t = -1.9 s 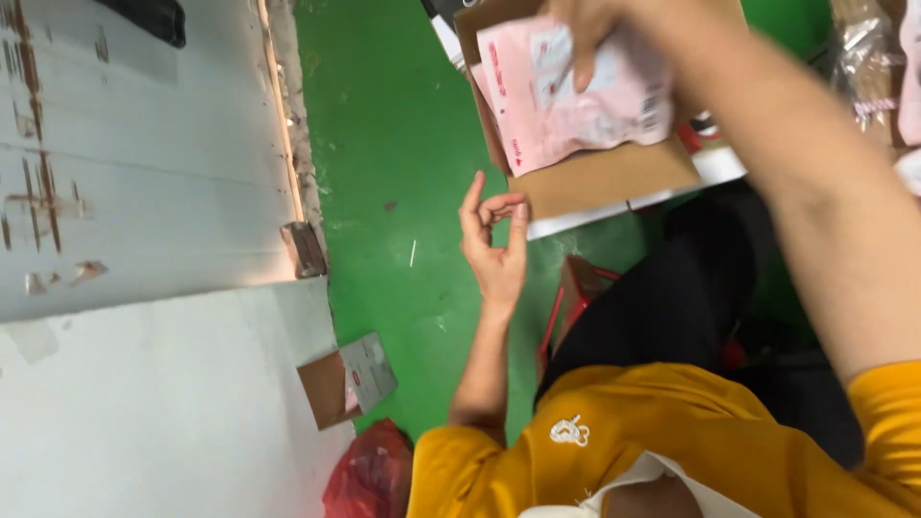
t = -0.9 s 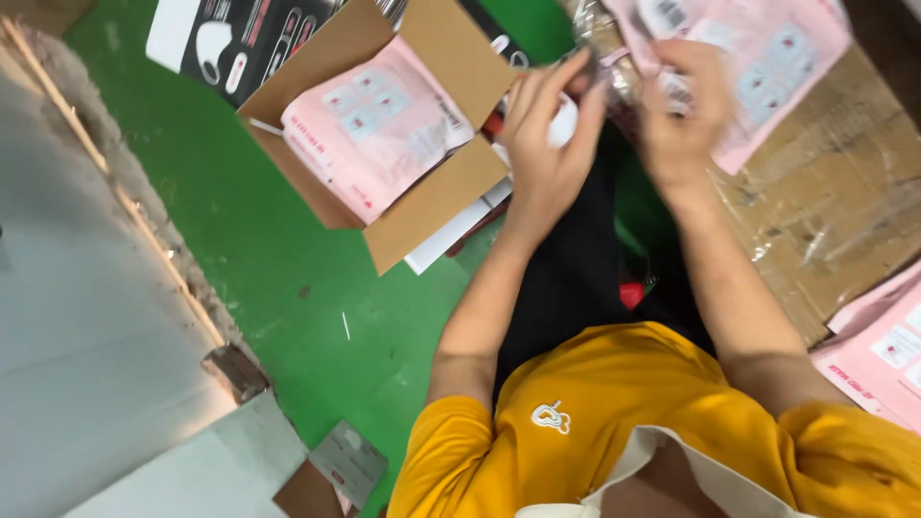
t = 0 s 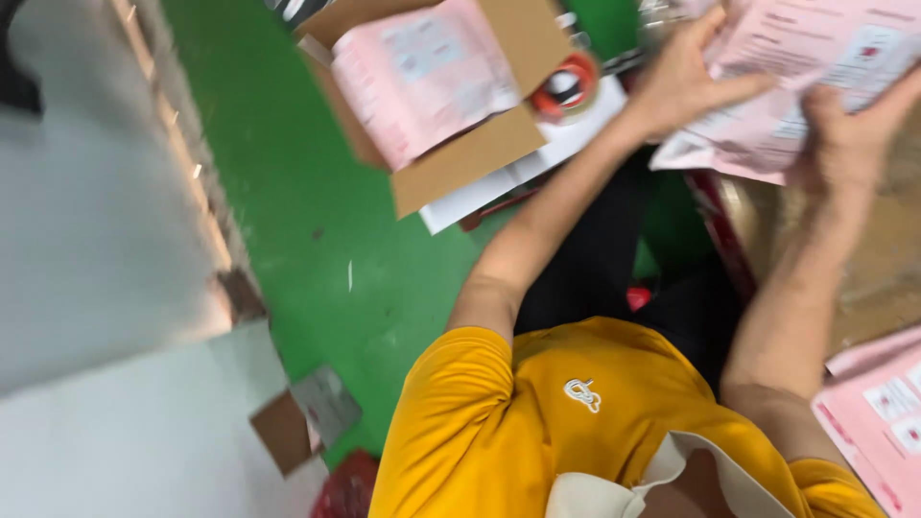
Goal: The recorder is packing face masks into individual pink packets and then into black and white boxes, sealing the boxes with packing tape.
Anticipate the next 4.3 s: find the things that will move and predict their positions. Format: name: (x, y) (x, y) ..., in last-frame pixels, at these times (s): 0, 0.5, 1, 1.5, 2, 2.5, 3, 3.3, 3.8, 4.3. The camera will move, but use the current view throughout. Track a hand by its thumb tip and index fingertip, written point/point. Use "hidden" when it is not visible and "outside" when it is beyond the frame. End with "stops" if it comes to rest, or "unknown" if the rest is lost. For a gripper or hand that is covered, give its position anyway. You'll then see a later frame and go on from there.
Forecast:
bunch of pink mask packets: (799, 79) (457, 133) (401, 172) (422, 166) (377, 177) (377, 177) (377, 177) hidden hidden hidden
black and white mask box: (435, 89) (435, 89) (493, 164) (500, 164) (486, 158) (479, 156) (478, 155) (469, 132) (452, 106) (464, 134)
orange tape dispenser: (563, 83) (563, 83) (563, 83) (563, 83) (563, 83) (563, 83) (563, 83) (563, 83) (563, 83) (564, 112)
left hand: (753, 79)/(733, 11) (343, 229)/(303, 217) (360, 208)/(342, 136) (497, 189)/(460, 125) (492, 184)/(452, 123) (491, 274)/(460, 186) (461, 179)/(388, 155) (433, 146)/(356, 138) (396, 108)/(359, 92) (411, 144)/(392, 130)
right hand: (805, 99)/(889, 43) (519, 123)/(481, 96) (446, 197)/(426, 135) (468, 164)/(465, 104) (474, 145)/(468, 104) (476, 164)/(441, 140) (418, 108)/(445, 92) (455, 162)/(432, 108) (433, 119)/(415, 70) (547, 165)/(561, 133)

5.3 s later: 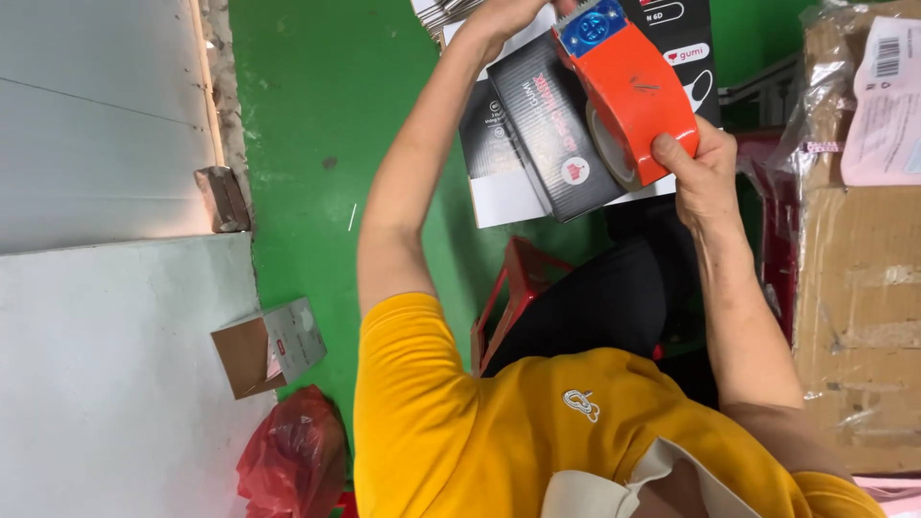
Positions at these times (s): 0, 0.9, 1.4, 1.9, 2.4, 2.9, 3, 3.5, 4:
black and white mask box: (568, 122) (565, 116) (563, 144) (573, 123) (566, 83) (606, 71) (602, 44) outside hidden
orange tape dispenser: (627, 94) (607, 103) (589, 94) (601, 59) (625, 38) (686, 218) (670, 166) (718, 149) (764, 161)
left hand: outside/(567, 14) outside (558, 51)/(547, 48) (545, 45)/(543, 31) (524, 38)/(530, 23) (599, 45)/(584, 27) (660, 99)/(652, 4) (569, 65)/outside unknown
right hand: (660, 136)/(652, 120) (652, 137)/(645, 125) (626, 108)/(623, 106) (632, 74)/(626, 79) (646, 48)/(652, 49) (692, 243)/(699, 240) (658, 187)/(681, 192) (707, 185)/(716, 171) (749, 209)/(761, 189)

